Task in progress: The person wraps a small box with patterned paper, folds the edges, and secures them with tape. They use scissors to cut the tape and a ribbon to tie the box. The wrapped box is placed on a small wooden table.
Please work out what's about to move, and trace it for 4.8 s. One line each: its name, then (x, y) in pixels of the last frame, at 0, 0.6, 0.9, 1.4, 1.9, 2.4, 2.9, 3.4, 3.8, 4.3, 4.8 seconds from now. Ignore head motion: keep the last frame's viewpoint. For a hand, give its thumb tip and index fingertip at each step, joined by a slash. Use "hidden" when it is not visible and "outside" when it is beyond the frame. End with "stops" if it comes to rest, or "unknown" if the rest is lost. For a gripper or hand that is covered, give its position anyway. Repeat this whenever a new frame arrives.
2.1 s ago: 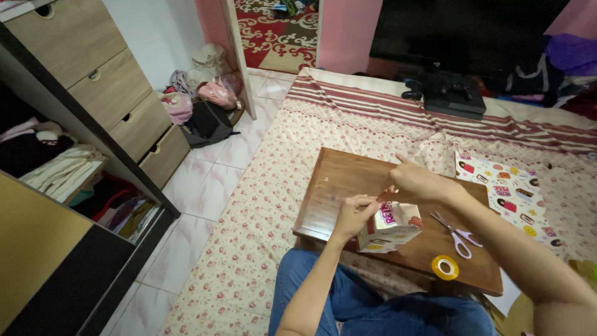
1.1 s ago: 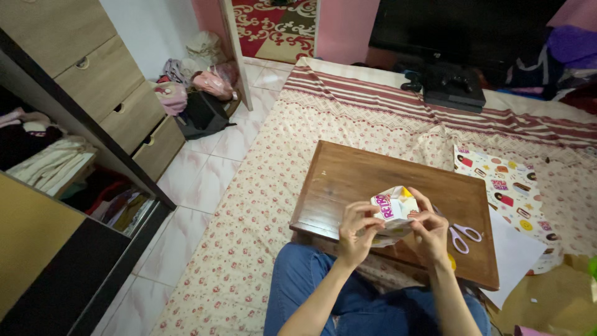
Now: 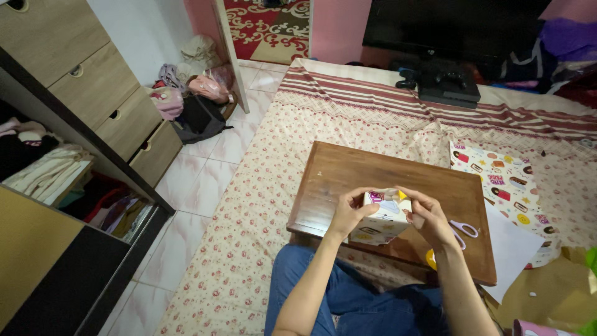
left hand: (377, 206)/(378, 192) (379, 207)/(385, 206) (382, 220)/(384, 210) (386, 224)/(386, 190) (388, 215)/(392, 209) (387, 204)/(389, 197) (384, 201)/(378, 195) (365, 196)/(376, 196) (377, 210)/(375, 204) (377, 202)/(373, 201) (380, 229)/(381, 199)
right hand: (413, 204)/(400, 191) (403, 227)/(396, 210) (401, 224)/(395, 204) (399, 221)/(400, 216) (403, 215)/(405, 210) (400, 212)/(400, 211) (397, 206)/(408, 203) (396, 205)/(404, 199) (396, 206)/(403, 202) (389, 206)/(390, 194) (390, 206)/(391, 191)

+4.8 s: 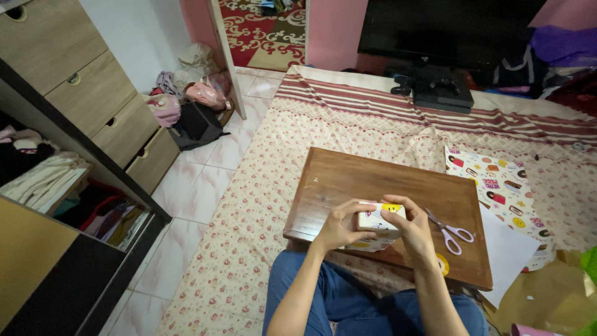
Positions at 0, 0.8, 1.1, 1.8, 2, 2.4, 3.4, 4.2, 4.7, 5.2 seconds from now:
box wrapped in patterned paper: (379, 227) (380, 227) (382, 226) (381, 227) (383, 232) (385, 231) (379, 210) (391, 199) (400, 197) (403, 200)
left hand: (375, 237)/(376, 207) (373, 229)/(373, 206) (377, 229)/(375, 213) (373, 212)/(377, 202) (378, 220)/(386, 211) (379, 242)/(383, 224) (332, 219)/(330, 207) (381, 220)/(367, 196) (363, 217)/(360, 205) (367, 225)/(356, 209)
right hand: (385, 213)/(386, 198) (403, 222)/(390, 204) (391, 227)/(388, 217) (397, 226)/(399, 227) (396, 225)/(402, 217) (393, 243)/(391, 224) (407, 194)/(407, 185) (423, 197)/(412, 198) (445, 205)/(448, 194) (450, 215)/(450, 205)

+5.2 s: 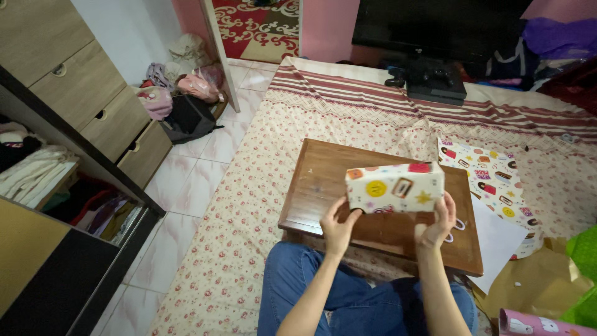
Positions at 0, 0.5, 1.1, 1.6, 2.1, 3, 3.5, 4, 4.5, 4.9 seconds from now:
box wrapped in patterned paper: (395, 188) (401, 190) (389, 201) (380, 209) (382, 207) (385, 207) (383, 196) (386, 195) (386, 193) (375, 199)
yellow tape roll: (425, 249) (425, 249) (425, 249) (425, 249) (425, 249) (425, 249) (425, 249) (438, 247) (461, 233) (464, 230)
left hand: (360, 212)/(349, 196) (389, 218)/(385, 208) (381, 215)/(359, 177) (377, 215)/(382, 200) (379, 196)/(381, 184) (382, 206)/(383, 197) (388, 198)/(383, 189) (388, 199)/(383, 188) (395, 197)/(391, 176) (444, 242)/(424, 207)
right hand: (440, 202)/(441, 192) (421, 208)/(411, 197) (410, 208)/(413, 197) (391, 217)/(397, 188) (391, 210)/(395, 184) (408, 215)/(412, 190) (455, 260)/(464, 256) (427, 254)/(449, 254) (429, 242)/(468, 237) (422, 247)/(460, 239)

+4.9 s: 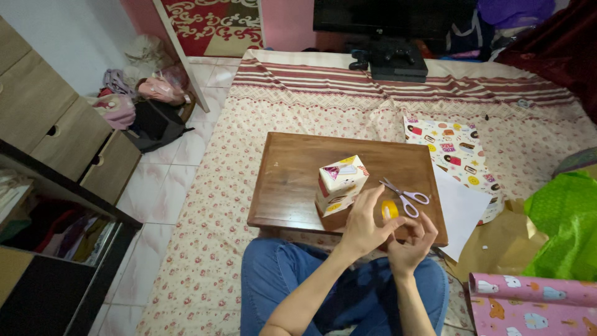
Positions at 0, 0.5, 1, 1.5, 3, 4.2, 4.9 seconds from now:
left hand: (403, 220)/(382, 188) (400, 221)/(394, 202) (392, 213)/(390, 205) (389, 214)/(386, 205) (394, 211)/(390, 200) (395, 219)/(388, 205) (395, 219)/(397, 190)
right hand: (388, 227)/(421, 214) (388, 227)/(421, 213) (383, 229)/(414, 210) (385, 228)/(402, 209) (410, 201)/(414, 193) (389, 215)/(390, 202) (408, 204)/(419, 198)

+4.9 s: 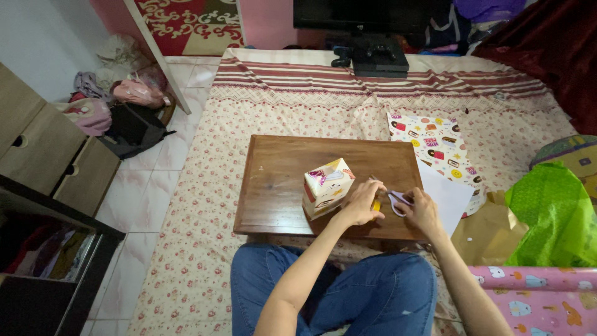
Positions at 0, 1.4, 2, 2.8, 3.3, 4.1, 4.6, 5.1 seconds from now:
yellow tape roll: (376, 203) (377, 204) (378, 207) (371, 216) stops
lilac-handled scissors: (394, 197) (409, 214) (410, 215) (398, 196) stops
left hand: (383, 218)/(384, 189) (383, 221)/(389, 194) (385, 222)/(391, 195) (392, 209)/(378, 163) (397, 217)/(387, 168) (404, 220)/(393, 171) (340, 207)/(317, 192) (325, 180)/(319, 167)
right hand: (396, 202)/(406, 195) (422, 224)/(418, 224) (422, 225)/(417, 225) (402, 209)/(408, 196) (395, 174)/(387, 174) (402, 179)/(396, 178) (396, 188)/(415, 159) (338, 173)/(347, 133)

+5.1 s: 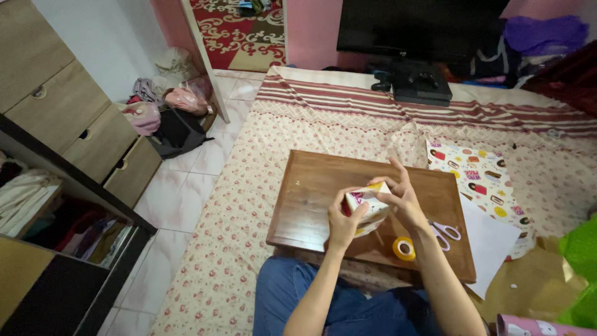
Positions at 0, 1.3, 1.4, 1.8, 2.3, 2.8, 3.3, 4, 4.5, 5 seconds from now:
box wrapped in patterned paper: (369, 206) (371, 205) (375, 207) (379, 211) (383, 226) stops
left hand: (367, 204)/(361, 190) (378, 221)/(373, 204) (379, 222)/(374, 205) (385, 223)/(379, 208) (404, 242)/(404, 222) (413, 245)/(411, 226) (415, 250)/(413, 228) (414, 256)/(405, 231) (415, 253)/(406, 230) (414, 242)/(401, 225)
right hand: (379, 198)/(391, 159) (384, 214)/(404, 173) (387, 215)/(403, 175) (418, 220)/(399, 211) (422, 227)/(416, 226) (423, 227)/(417, 231) (419, 226)/(417, 232) (417, 229)/(419, 237) (428, 229)/(432, 220) (414, 221)/(423, 208)

